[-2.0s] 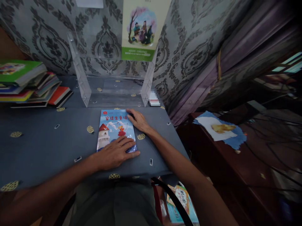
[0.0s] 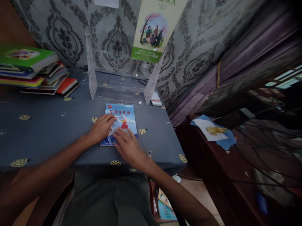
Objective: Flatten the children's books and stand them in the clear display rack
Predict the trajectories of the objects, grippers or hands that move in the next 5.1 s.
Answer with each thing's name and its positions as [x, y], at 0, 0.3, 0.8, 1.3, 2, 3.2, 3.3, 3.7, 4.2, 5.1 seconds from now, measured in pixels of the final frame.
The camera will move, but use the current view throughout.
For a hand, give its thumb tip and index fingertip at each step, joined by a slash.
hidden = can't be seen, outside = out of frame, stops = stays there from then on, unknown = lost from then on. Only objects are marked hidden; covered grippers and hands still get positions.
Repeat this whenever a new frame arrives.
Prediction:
left hand: [110, 124]/[117, 120] [110, 124]/[117, 120] [110, 125]/[117, 120] [110, 126]/[118, 120] [116, 126]/[119, 121] [128, 142]/[133, 135] [127, 138]/[132, 132] [127, 125]/[130, 121] stops
right hand: [115, 143]/[110, 134] [104, 161]/[104, 144] [127, 158]/[125, 141] [129, 136]/[127, 126] [129, 112]/[127, 107] [131, 113]/[128, 108] [132, 113]/[129, 108] [132, 113]/[130, 109] [133, 112]/[130, 109] [133, 112]/[135, 115]

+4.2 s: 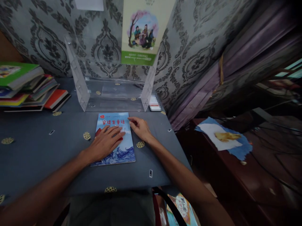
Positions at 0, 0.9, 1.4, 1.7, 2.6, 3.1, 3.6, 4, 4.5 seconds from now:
left hand: [121, 140]/[125, 134] [121, 140]/[125, 134] [121, 141]/[125, 135] [110, 130]/[111, 123] [100, 121]/[99, 117] [97, 120]/[96, 117] [94, 119]/[95, 117] [95, 116]/[100, 119] [99, 120]/[96, 114]
right hand: [129, 122]/[125, 119] [129, 122]/[131, 126] [128, 120]/[130, 125] [127, 124]/[130, 125] [127, 126]/[129, 124] [122, 125]/[125, 125] [121, 128]/[122, 125] [121, 130]/[119, 126] [120, 130]/[123, 129]

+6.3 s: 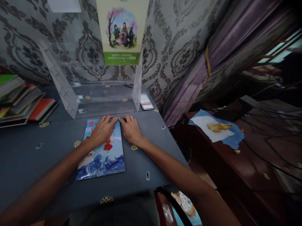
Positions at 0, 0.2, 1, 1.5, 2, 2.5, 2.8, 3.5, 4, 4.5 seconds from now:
left hand: [113, 124]/[118, 119] [112, 124]/[118, 119] [116, 126]/[120, 121] [118, 126]/[120, 122] [118, 129]/[121, 125] [119, 134]/[122, 130] [119, 138]/[123, 133] [118, 148]/[122, 143] [119, 153]/[123, 148] [118, 162]/[125, 156]
right hand: [123, 124]/[117, 118] [124, 124]/[117, 118] [125, 125]/[117, 115] [126, 125]/[117, 112] [124, 125]/[116, 114] [125, 125]/[115, 116] [125, 125]/[115, 119] [125, 133]/[113, 127] [127, 139]/[115, 134] [129, 146]/[116, 144]

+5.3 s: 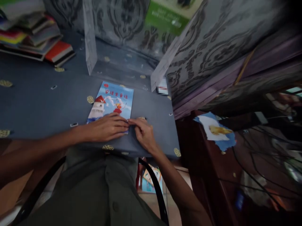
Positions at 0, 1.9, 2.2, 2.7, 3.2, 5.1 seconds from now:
blue fairy tale book: [112, 107] [108, 108] [105, 109] [109, 106] [110, 106] [125, 96]
left hand: [124, 136]/[129, 133] [106, 135]/[108, 131] [89, 138]/[100, 136] [91, 137]/[98, 130] [103, 138]/[110, 131] [103, 74]/[104, 76]
right hand: [136, 127]/[124, 122] [113, 138]/[99, 136] [108, 137]/[95, 132] [104, 136]/[95, 135] [120, 138]/[110, 134] [151, 95]/[145, 93]

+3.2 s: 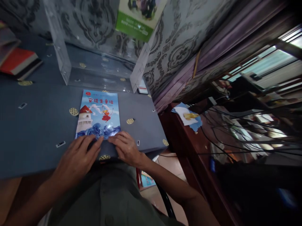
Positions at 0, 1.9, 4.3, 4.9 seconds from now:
blue fairy tale book: [99, 114] [112, 103] outside outside
left hand: [98, 149]/[103, 140] [86, 84]/[86, 85] outside outside
right hand: [115, 143]/[104, 142] [137, 99]/[131, 97] unknown

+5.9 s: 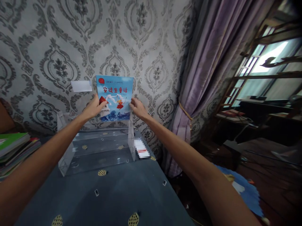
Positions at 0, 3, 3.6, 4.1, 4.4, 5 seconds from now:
bright green picture book: [8, 141] [8, 141] outside outside outside outside
right hand: [129, 104]/[126, 100] outside [80, 223]/outside [82, 216]/[79, 224] [82, 217]/[77, 225] [82, 218]/outside

